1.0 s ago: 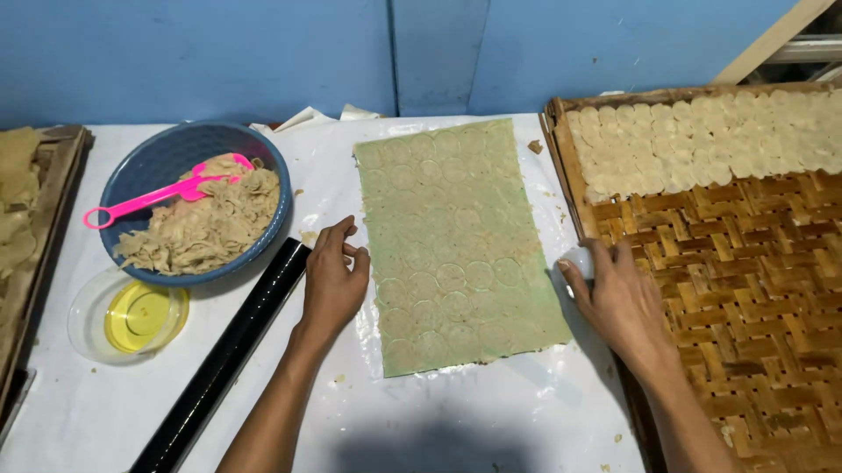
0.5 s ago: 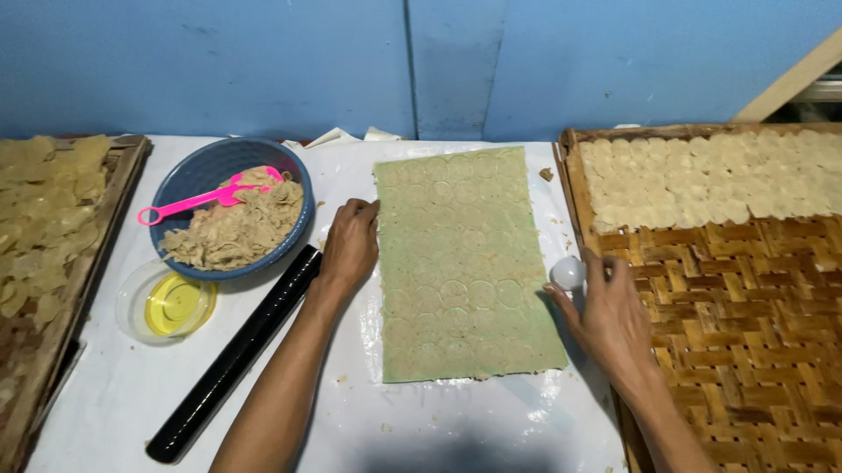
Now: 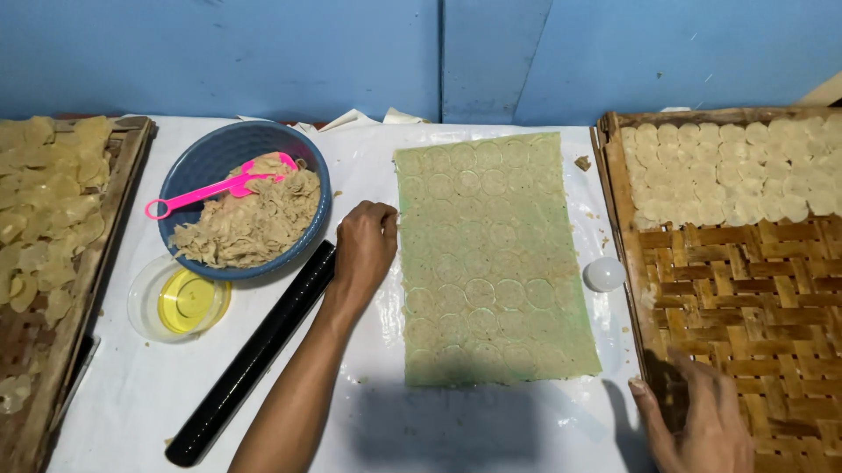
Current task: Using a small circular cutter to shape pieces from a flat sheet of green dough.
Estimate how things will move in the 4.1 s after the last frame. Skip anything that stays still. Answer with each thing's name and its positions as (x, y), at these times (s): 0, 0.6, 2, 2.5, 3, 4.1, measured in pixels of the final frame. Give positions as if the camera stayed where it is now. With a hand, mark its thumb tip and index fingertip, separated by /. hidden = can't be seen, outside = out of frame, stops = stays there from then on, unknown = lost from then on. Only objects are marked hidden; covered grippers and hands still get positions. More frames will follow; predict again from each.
left hand: (387, 223)/(393, 214) (390, 257)/(394, 248) (392, 285)/(398, 282) (401, 314)/(400, 306) (395, 330)/(400, 324) (405, 393)/(402, 388)
right hand: (635, 392)/(680, 355) (552, 406)/(575, 380) (518, 419)/(540, 386) (515, 420)/(539, 390) (515, 424)/(539, 394) (433, 389)/(438, 366)

